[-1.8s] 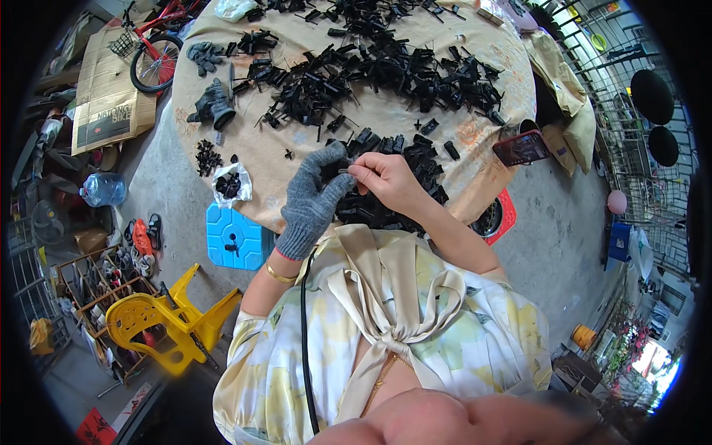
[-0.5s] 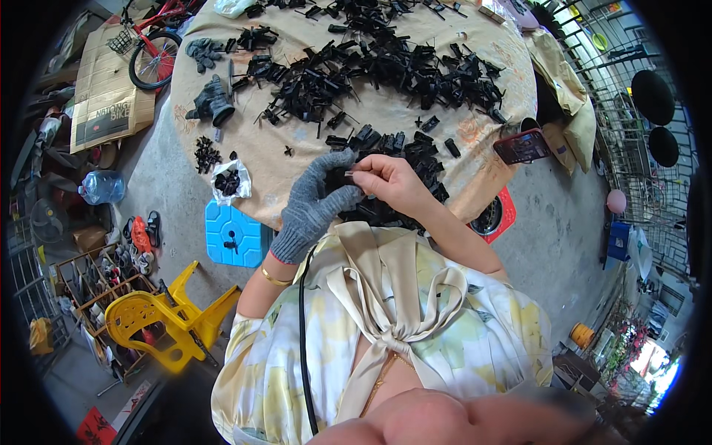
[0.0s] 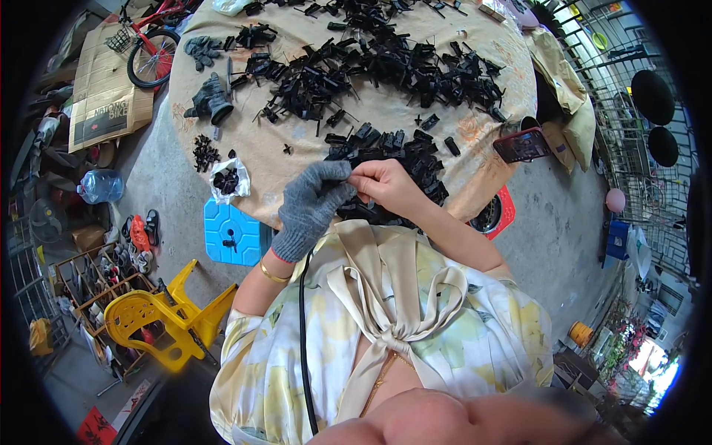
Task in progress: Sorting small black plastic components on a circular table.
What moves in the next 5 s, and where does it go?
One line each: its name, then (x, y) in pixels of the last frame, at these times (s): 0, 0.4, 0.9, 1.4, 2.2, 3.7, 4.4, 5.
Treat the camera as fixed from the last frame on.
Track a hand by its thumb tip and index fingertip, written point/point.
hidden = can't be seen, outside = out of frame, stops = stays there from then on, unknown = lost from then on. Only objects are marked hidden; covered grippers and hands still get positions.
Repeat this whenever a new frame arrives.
small metal clipper tool: (350, 178) (351, 137) (342, 131) (345, 147) (352, 161) (355, 176) (352, 161) (350, 150)
small black plastic component: (336, 139) (336, 139) (337, 129) (324, 152) (338, 168) (341, 177) hidden hidden
small black plastic component: (335, 117) (335, 117) (335, 117) (335, 117) (335, 117) (335, 117) (333, 108) (332, 150)
left hand: (348, 193)/(344, 173) (342, 196)/(332, 164) (325, 173)/(301, 141) (334, 165)/(323, 138) (342, 181)/(331, 146) (352, 186)/(347, 164) (355, 188)/(356, 166) (351, 173)/(330, 127)
right hand: (350, 181)/(348, 190) (349, 143)/(351, 137) (342, 140)/(346, 131) (348, 146)/(343, 153) (345, 171)/(349, 163) (361, 174)/(361, 179) (342, 118)/(339, 114) (337, 162)/(339, 159)

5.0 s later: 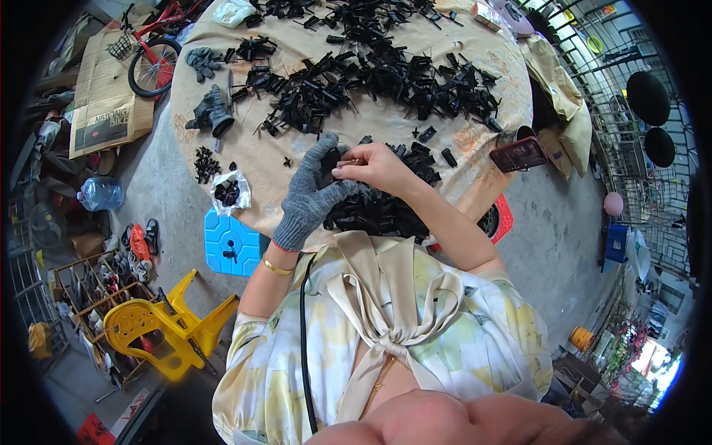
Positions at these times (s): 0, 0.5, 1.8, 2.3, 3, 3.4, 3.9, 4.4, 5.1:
small metal clipper tool: (349, 162) (343, 178) (379, 184) (362, 187) (370, 198) (366, 206) (373, 194) (368, 188) (367, 184)
small black plastic component: (332, 162) (331, 177) (366, 193) (350, 185) (353, 198) hidden hidden hidden hidden
small black plastic component: hidden hidden hidden hidden hidden (271, 122) (302, 131) (353, 177) (358, 180)
left hand: (350, 186)/(330, 140) (350, 187)/(338, 161) (350, 216)/(355, 186) (356, 199)/(349, 189) (354, 206)/(353, 183) (263, 142)/(273, 120) (303, 141)/(300, 129) (361, 186)/(359, 159) (364, 193)/(358, 163)
right hand: (337, 175)/(339, 172) (349, 175)/(346, 179) (370, 192)/(368, 186) (368, 189)/(366, 183) (368, 203)/(370, 195) (362, 212)/(366, 203) (368, 208)/(372, 192) (364, 194)/(368, 185) (373, 183)/(370, 185)

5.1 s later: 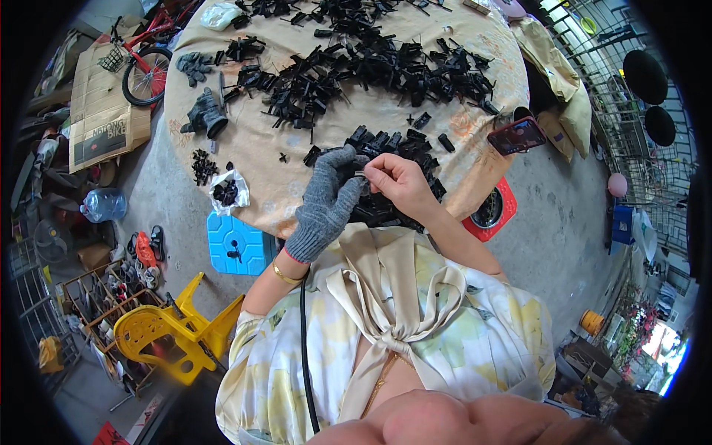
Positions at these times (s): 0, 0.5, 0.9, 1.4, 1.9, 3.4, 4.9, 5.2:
small metal clipper tool: (362, 174) (360, 177) (376, 184) (373, 181) (357, 188) (364, 173) (384, 178) (375, 173)
small black plastic component: (352, 170) (351, 181) (351, 179) (354, 189) (344, 187) hidden hidden hidden
small black plastic component: hidden hidden hidden hidden hidden (354, 163) (358, 176) (355, 182)
left hand: (358, 183)/(350, 154) (353, 187)/(350, 166) (338, 178)/(347, 152) (365, 206)/(359, 167) (359, 198)/(352, 173) (360, 180)/(357, 147) (350, 176)/(359, 153) (369, 196)/(363, 161)
right hand: (367, 173)/(365, 175) (361, 177)/(359, 183) (370, 191)/(373, 178) (361, 192)/(368, 184) (361, 189)/(357, 195) (362, 179)/(368, 174) (373, 187)/(378, 172) (364, 180)/(370, 177)

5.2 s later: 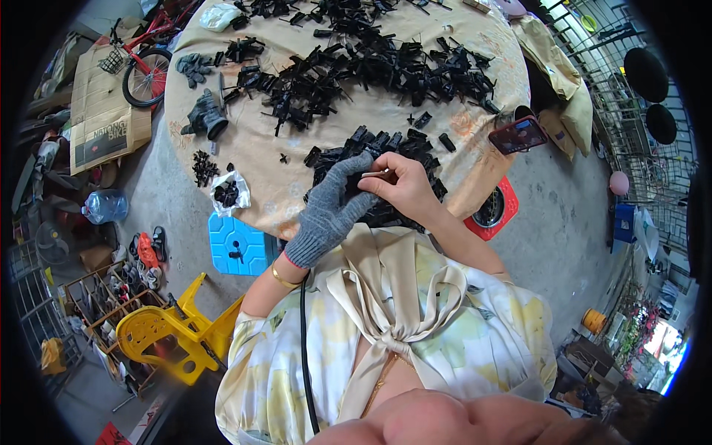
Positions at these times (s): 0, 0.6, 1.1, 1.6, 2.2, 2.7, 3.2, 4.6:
small metal clipper tool: (375, 174) (362, 178) (378, 178) (383, 141) (370, 181) (363, 178) (357, 184) (364, 185)
small black plastic component: hidden hidden (280, 112) (360, 145) (360, 189) (349, 174) (351, 186) (352, 183)
left hand: (369, 197)/(363, 161) (361, 189)/(358, 171) (289, 119)/(272, 108) (341, 151)/(344, 142) (365, 205)/(363, 194) (359, 187)/(352, 159) (355, 188)/(358, 173) (365, 194)/(360, 169)
right hand: (364, 181)/(370, 177) (363, 180)/(360, 186) (381, 182)/(382, 177) (383, 147)/(379, 142) (374, 187)/(368, 180) (370, 179)/(368, 180) (362, 182)/(358, 184) (370, 185)/(366, 192)

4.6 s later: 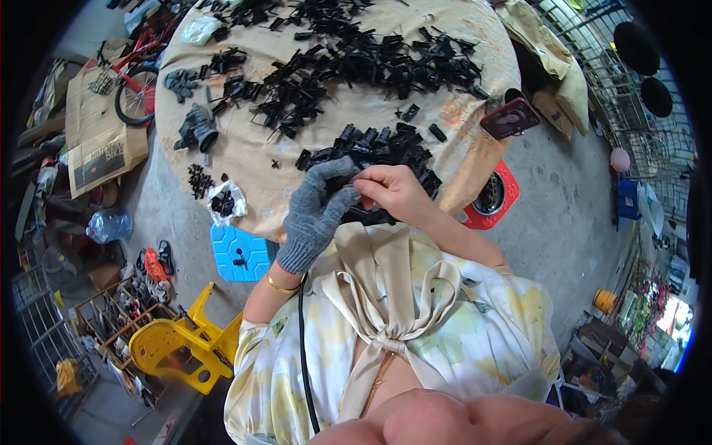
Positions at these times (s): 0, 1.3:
small metal clipper tool: (350, 185) (368, 180)
left hand: (352, 193)/(345, 169) (302, 131)/(297, 124)
right hand: (356, 184)/(353, 191) (367, 185)/(368, 176)

